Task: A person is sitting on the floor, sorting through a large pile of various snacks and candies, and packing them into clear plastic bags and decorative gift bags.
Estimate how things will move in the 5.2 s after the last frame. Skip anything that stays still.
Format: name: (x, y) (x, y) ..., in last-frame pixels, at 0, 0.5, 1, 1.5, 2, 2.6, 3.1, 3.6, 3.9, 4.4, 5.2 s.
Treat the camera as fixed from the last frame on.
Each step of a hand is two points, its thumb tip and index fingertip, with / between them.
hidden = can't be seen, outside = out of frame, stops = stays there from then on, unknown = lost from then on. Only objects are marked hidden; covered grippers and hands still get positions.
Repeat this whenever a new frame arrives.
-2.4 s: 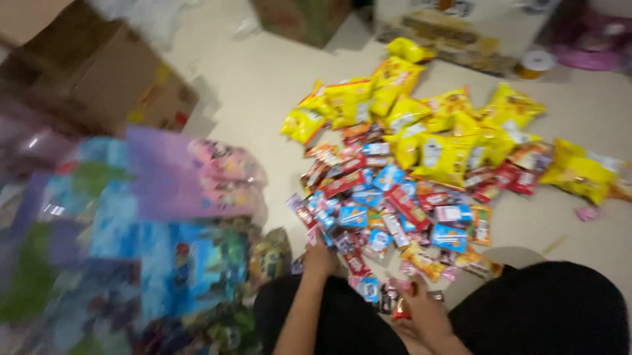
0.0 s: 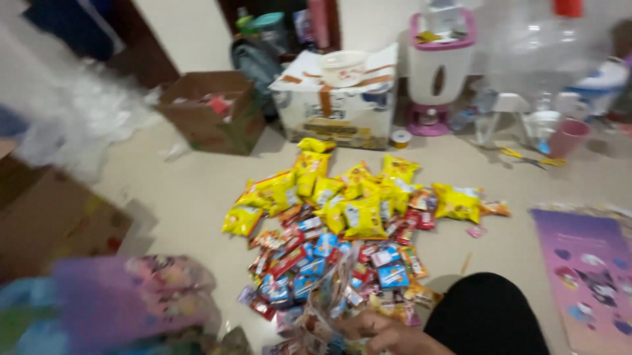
Disney Tsum Tsum plastic gift bag: (331, 301) (312, 331) (343, 335) (309, 289) (336, 278) (335, 283) (335, 284) (343, 288) stops
right hand: (370, 348)/(343, 327) (435, 340)/(419, 333) (433, 301)/(413, 297) (394, 269)/(400, 266) (382, 309)/(379, 255) (394, 322)/(373, 300) (399, 328)/(379, 318) (390, 333)/(374, 307) (391, 328)/(387, 324) (386, 333)/(381, 321) (390, 290)/(387, 274)

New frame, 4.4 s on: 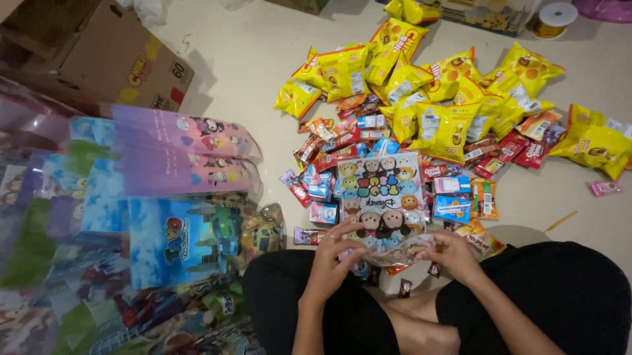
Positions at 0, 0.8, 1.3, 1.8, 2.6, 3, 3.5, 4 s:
Disney Tsum Tsum plastic gift bag: (381, 205) (384, 205) (393, 213) (380, 204) (378, 200) (376, 201) (373, 204) (371, 204)
small blue and pink milk carton: (451, 208) (451, 205) (455, 205) (456, 200) (375, 247) (376, 242) stops
orange-yellow snack packet: (481, 238) (481, 238) (481, 238) (481, 238) (481, 238) (473, 230) (464, 222) (389, 251)
left hand: (364, 248)/(369, 248) (359, 263)/(371, 249) (362, 275)/(368, 243) (349, 264)/(362, 234) (361, 266)/(363, 227) (360, 261)/(359, 219) stops
right hand: (418, 256)/(416, 243) (441, 219)/(444, 200) (463, 204)/(460, 195) (448, 222)/(446, 189) (388, 255)/(375, 228) (428, 216)/(424, 207) (473, 235)/(487, 220) (394, 254)/(390, 240)

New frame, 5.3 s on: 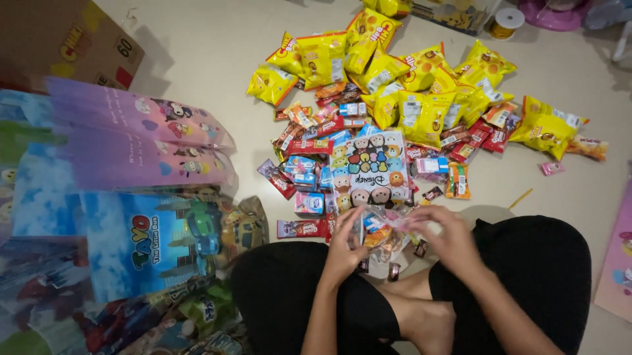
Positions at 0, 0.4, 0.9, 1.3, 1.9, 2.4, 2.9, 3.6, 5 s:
small pink candy packet: (400, 223) (372, 224) (393, 216) hidden hidden hidden hidden hidden hidden
small pale pink wrapped candy: hidden hidden (442, 194) (399, 219) (391, 216) (392, 213) (393, 211) hidden hidden
orange and green snack packet: (458, 180) (458, 180) (458, 180) (458, 180) (455, 165) (459, 178) stops
red Good Time cookie packet: (470, 142) (470, 142) (470, 142) (470, 142) (470, 142) (470, 142) (470, 142) (478, 167) (379, 243)
right hand: (411, 224)/(410, 214) (379, 222)/(375, 217) (444, 205)/(437, 197) (401, 219)/(399, 209) (449, 174)/(450, 157) (454, 192)/(471, 174) (457, 189)/(470, 172) (471, 175)/(474, 174) (380, 241)/(381, 238)

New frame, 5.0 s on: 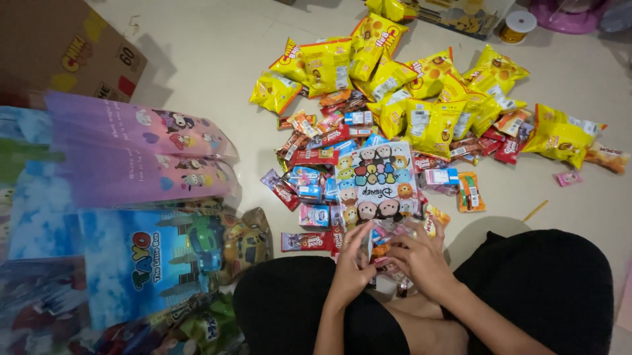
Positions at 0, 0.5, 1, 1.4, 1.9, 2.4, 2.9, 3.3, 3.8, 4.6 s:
Disney Tsum Tsum plastic gift bag: (376, 201) (379, 204) (382, 203) (381, 204) (391, 202) (397, 203) (404, 199) stops
orange-yellow snack packet: (381, 250) (385, 249) (385, 245) (387, 245) (398, 240) (403, 237) hidden hidden hidden hidden
red Good Time cookie packet: (387, 260) (387, 262) (388, 258) (388, 258) (407, 252) (409, 251) (407, 237) (407, 237) (407, 237) (411, 243)
left hand: (375, 266)/(372, 221) (371, 265)/(373, 222) (362, 257)/(371, 227) (364, 254)/(369, 226) (297, 236)/(290, 222) (317, 234)/(312, 220) (321, 233)/(316, 220) (324, 231)/(319, 219) (358, 234)/(356, 221) (403, 246)/(399, 244)
right hand: (388, 258)/(389, 256) (425, 253)/(403, 234) (425, 255)/(403, 224) (426, 255)/(406, 223) (435, 256)/(419, 220) (433, 248)/(421, 226) (464, 224)/(455, 212) (462, 222)/(453, 213) (434, 229)/(424, 215) (429, 242)/(419, 233)

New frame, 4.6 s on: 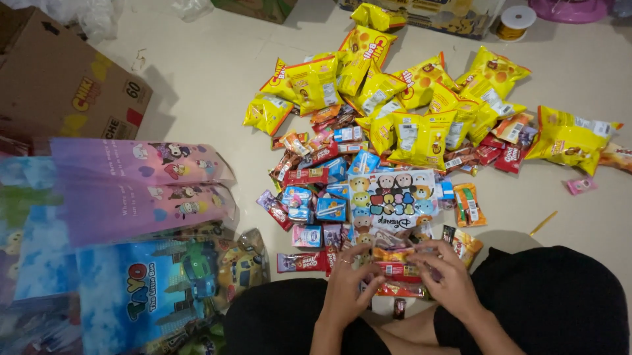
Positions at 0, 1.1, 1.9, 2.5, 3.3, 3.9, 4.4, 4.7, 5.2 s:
yellow and white snack packet: (392, 254) (397, 255) (395, 264) (399, 269) (396, 263) (398, 265) hidden hidden hidden
red cookie packet: (306, 177) (306, 177) (306, 177) (312, 186) (275, 195) stops
orange-brown wafer packet: hidden hidden hidden hidden hidden (352, 148) (407, 278) (408, 276) (401, 271)
left hand: (383, 275)/(382, 271) (380, 263)/(387, 262) (335, 223)/(333, 210) (319, 195)/(306, 177) (347, 152)/(349, 142) (339, 150)/(340, 148) (408, 272)/(408, 259) (398, 267)/(390, 261) (365, 280)/(383, 254)
right hand: (420, 265)/(408, 256) (430, 278)/(412, 245) (428, 268)/(418, 260) (431, 290)/(420, 266) (426, 279)/(417, 260) (425, 263)/(415, 255) (433, 268)/(418, 255) (436, 271)/(421, 257) (434, 155)/(447, 141)

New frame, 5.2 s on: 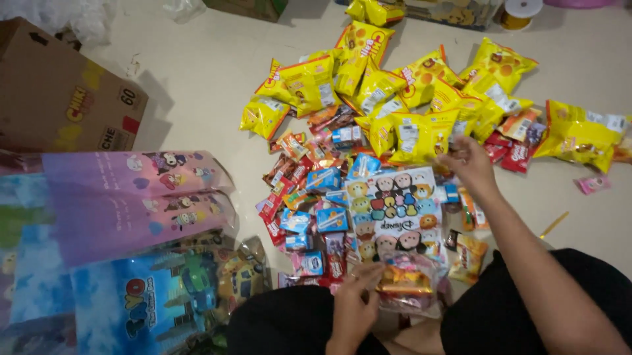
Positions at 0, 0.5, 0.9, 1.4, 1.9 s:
Disney Tsum Tsum plastic gift bag: (398, 232) (391, 235) (389, 233) (389, 226) (384, 294)
yellow Chiki Balls snack bag: (424, 136) (459, 145) (424, 263) (399, 262) (384, 244)
left hand: (368, 291)/(385, 263) (367, 288)/(379, 264) (367, 296)/(374, 269) (369, 289)/(370, 282) (339, 289)/(345, 252)
right hand: (437, 157)/(450, 141) (468, 166)/(476, 147) (436, 281)/(444, 261) (435, 284)/(422, 256) (445, 290)/(421, 235)

